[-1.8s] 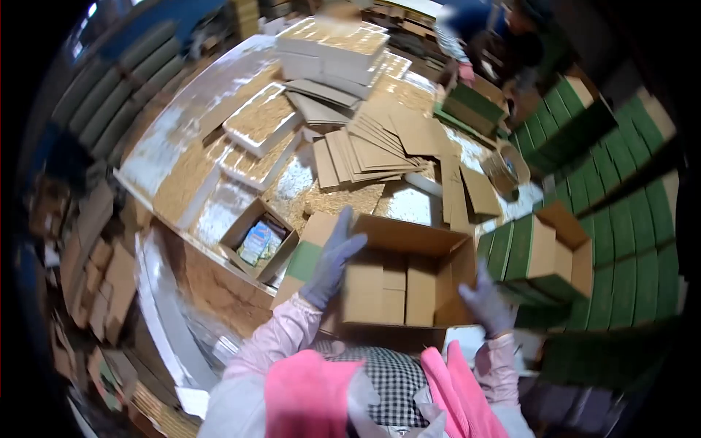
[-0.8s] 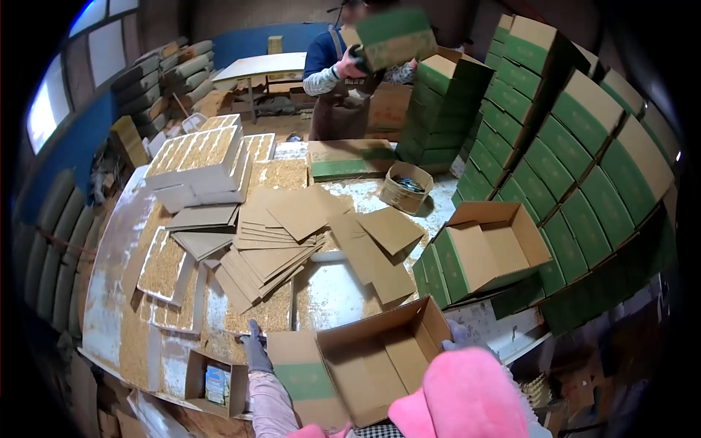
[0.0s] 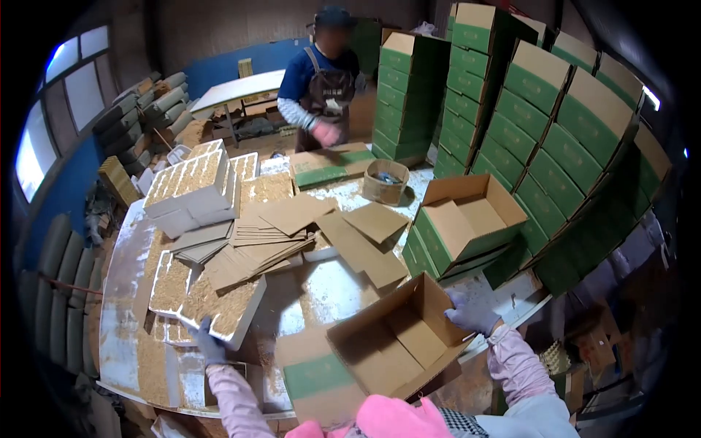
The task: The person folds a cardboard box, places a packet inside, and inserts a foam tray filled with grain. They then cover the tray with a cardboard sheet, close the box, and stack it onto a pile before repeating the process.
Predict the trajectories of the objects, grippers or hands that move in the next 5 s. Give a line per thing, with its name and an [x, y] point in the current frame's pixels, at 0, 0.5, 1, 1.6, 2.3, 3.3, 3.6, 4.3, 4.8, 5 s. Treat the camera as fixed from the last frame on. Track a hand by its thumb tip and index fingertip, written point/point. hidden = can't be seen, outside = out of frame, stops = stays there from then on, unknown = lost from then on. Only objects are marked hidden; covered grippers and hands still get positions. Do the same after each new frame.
green and brown cardboard box: [399, 337] [348, 339] [330, 331] [322, 325] [322, 325] [316, 324] [338, 321] [347, 294] [480, 196] [479, 197]
white foam tray of grain: [222, 304] [268, 290] [313, 318] [338, 322] [322, 328] hidden hidden hidden hidden hidden
brown cardboard sheet: [380, 263] [380, 263] [380, 263] [381, 259] [365, 228] [323, 326] [342, 324] [349, 297] [478, 198] [475, 199]
left hand: [207, 319]/[195, 315] [212, 331]/[229, 317] [263, 336]/[272, 332] [311, 332]/[288, 322] [229, 382]/[223, 380] [299, 352]/[294, 344] [268, 345]/[262, 326] [284, 326]/[286, 313] [456, 209]/[437, 201] [460, 212]/[428, 202]
right hand: [447, 310]/[444, 295] [380, 301]/[382, 299] [372, 296]/[363, 288] [354, 260]/[379, 242] [408, 255]/[402, 235] [362, 344]/[352, 339] [369, 294]/[366, 274] [405, 280]/[402, 265] [528, 227]/[520, 222] [522, 232]/[515, 227]

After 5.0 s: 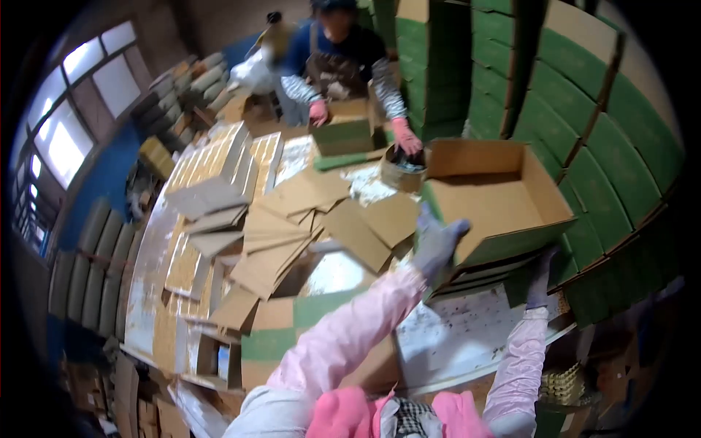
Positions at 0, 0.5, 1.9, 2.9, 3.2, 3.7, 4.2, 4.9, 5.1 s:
green and brown cardboard box: [312, 339] [302, 343] [255, 343] [249, 329] [257, 327] [267, 328] [284, 347] [272, 330] [272, 330]
white foam tray of grain: [169, 339] [169, 339] [169, 339] [169, 339] [166, 338] [162, 336] [242, 288] [271, 336] [274, 336]
left hand: [463, 224]/[429, 204] [269, 402]/[256, 359] [267, 338]/[267, 319] [205, 325]/[199, 302] [191, 316]/[190, 297] [169, 328]/[173, 317] [171, 319]/[186, 309] [239, 329]/[233, 315] [234, 330]/[220, 309]
right hand: [550, 251]/[545, 241] [360, 387]/[377, 350] [342, 341]/[349, 311] [288, 306]/[293, 282] [290, 303]/[304, 287] [295, 300]/[309, 285] [295, 299]/[297, 292] [335, 265]/[343, 248] [390, 237]/[397, 225]

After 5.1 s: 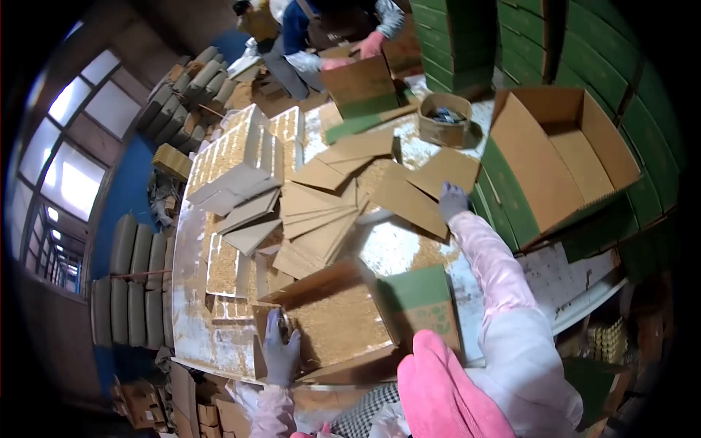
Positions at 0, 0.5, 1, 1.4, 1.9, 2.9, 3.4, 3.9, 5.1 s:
green and brown cardboard box: [329, 323] [329, 323] [329, 323] [329, 323] [329, 323] [320, 341] [315, 327] [419, 105] [562, 127]
green and brown cardboard box: [416, 307] [416, 307] [416, 307] [416, 307] [416, 307] [416, 307] [416, 307] [416, 307] [377, 324]
brown cardboard sheet: [446, 175] [372, 186] [333, 221] [317, 282] [326, 282] [315, 345] [309, 333] [424, 127] hidden
grey-brown cardboard sheet: hidden hidden hidden hidden [361, 228] [346, 194] stops
small printed packet: hidden [288, 352] [275, 366] [332, 352] [332, 352] hidden hidden hidden hidden
left hand: [291, 333]/[272, 313] [292, 358]/[282, 353] [264, 355]/[263, 346] [297, 313]/[300, 289] [294, 311]/[292, 306] [279, 352]/[275, 326] [298, 345]/[297, 326] [372, 216]/[362, 189] [336, 385]/[317, 361]
right hand: [442, 198]/[447, 183] [414, 208]/[415, 198] [401, 261]/[403, 246] [363, 288]/[367, 270] [372, 263]/[375, 222] [339, 325]/[336, 303] [344, 330]/[366, 294] [643, 175]/[650, 166] [435, 372]/[447, 329]

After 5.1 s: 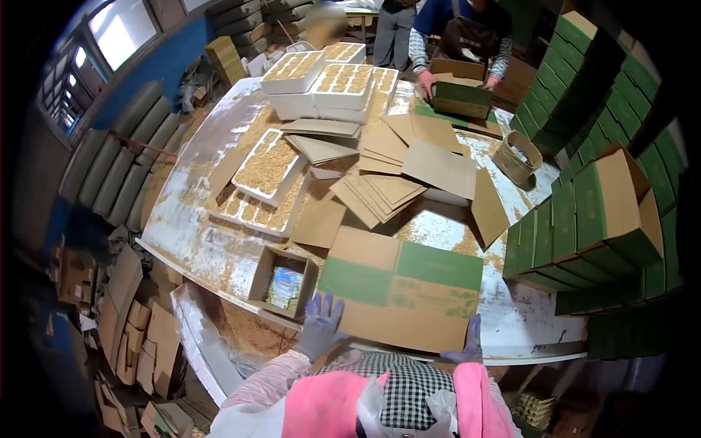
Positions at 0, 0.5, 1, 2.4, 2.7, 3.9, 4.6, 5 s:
green and brown cardboard box: [400, 290] [421, 270] [411, 280] [397, 266] stops
white foam tray of grain: [269, 166] [269, 166] [269, 166] [268, 167] [269, 155] [393, 273] [391, 266] [391, 266]
grey-brown cardboard sheet: [440, 169] [440, 169] [440, 169] [440, 169] [440, 169] [458, 180] [482, 199] [498, 192]
left hand: [347, 334]/[340, 302] [351, 248]/[347, 216] [406, 262]/[421, 221] [250, 178]/[235, 187] [250, 158]/[233, 167] [365, 258]/[356, 236] [288, 294]/[280, 288] [284, 294]/[281, 287]
right hand: [441, 353]/[470, 315] [504, 232]/[502, 208] [469, 258]/[481, 232] [449, 256]/[450, 246] [449, 251]/[451, 245] [483, 216]/[489, 207] [512, 221]/[513, 222] [521, 251]/[518, 248]

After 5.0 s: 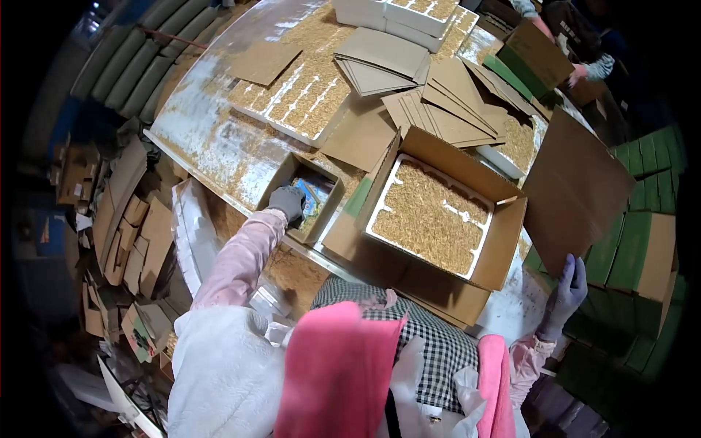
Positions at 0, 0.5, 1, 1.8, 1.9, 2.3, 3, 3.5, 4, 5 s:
green and brown cardboard box: [440, 217] [440, 217] [440, 217] [440, 217] [440, 217] [455, 231] [555, 160] hidden [674, 275] [675, 261]
green and brown cardboard box: [367, 246] [367, 246] [367, 246] [367, 246] [367, 246] [367, 246] [367, 246] [367, 246] [367, 246] [433, 235]
grey-brown cardboard sheet: [575, 192] [588, 203] [584, 193] [467, 196] [460, 210] [458, 234] [565, 170] hidden hidden hidden
small printed packet: [307, 197] [308, 201] [309, 201] [416, 263] hidden hidden hidden hidden hidden hidden
left hand: [299, 211]/[297, 202] [305, 206]/[301, 196] [302, 201]/[298, 195] [409, 242]/[405, 231] [408, 273]/[397, 255] [398, 213]/[409, 190] [504, 121]/[510, 118] unknown
right hand: [571, 262]/[567, 255] [574, 281]/[573, 270] [574, 279]/[578, 265] [487, 262]/[485, 250] [454, 268]/[452, 260] [527, 250]/[528, 233] [625, 302]/[625, 283] [655, 330]/[659, 321] [644, 320]/[648, 325] [455, 310]/[498, 304]

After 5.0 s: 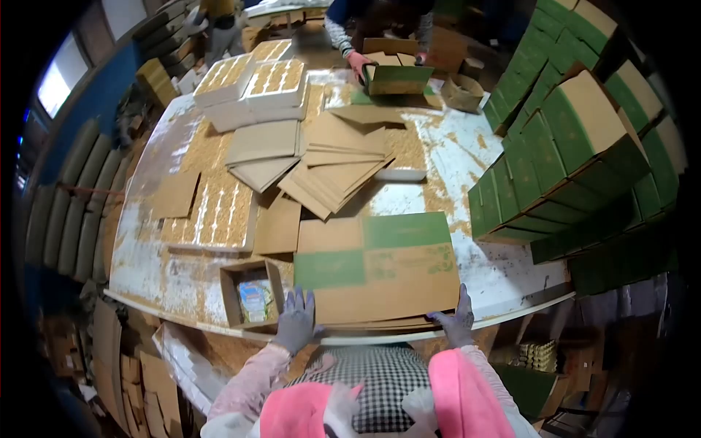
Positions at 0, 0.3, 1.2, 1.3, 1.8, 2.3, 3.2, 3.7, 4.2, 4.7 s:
green and brown cardboard box: [378, 268] [404, 241] [399, 252] [394, 265] [370, 250] [369, 259] [378, 294] [359, 252] [367, 254] [338, 268]
white foam tray of grain: [227, 214] [227, 214] [227, 214] [227, 214] [227, 214] [226, 213] [397, 206] [360, 253] [368, 267] [368, 267]
brown cardboard sheet: [277, 226] [277, 226] [277, 226] [277, 226] [277, 226] [277, 226] [277, 226] [277, 226] [277, 223] [283, 161]
left hand: [321, 325]/[308, 292] [292, 301]/[281, 276] [376, 249]/[377, 233] [382, 249]/[381, 226] [299, 254]/[293, 242] [207, 229]/[205, 242] [311, 205]/[333, 207] [335, 253]/[309, 236] [279, 248]/[277, 231] [246, 243]/[248, 233]
right hand: [431, 313]/[465, 284] [468, 280]/[500, 238] [476, 250]/[473, 219] [442, 240]/[445, 205] [358, 272]/[350, 247] [424, 235]/[425, 229] [416, 219]/[407, 208] [425, 225]/[422, 218] [426, 229]/[424, 216] [330, 180]/[330, 175]

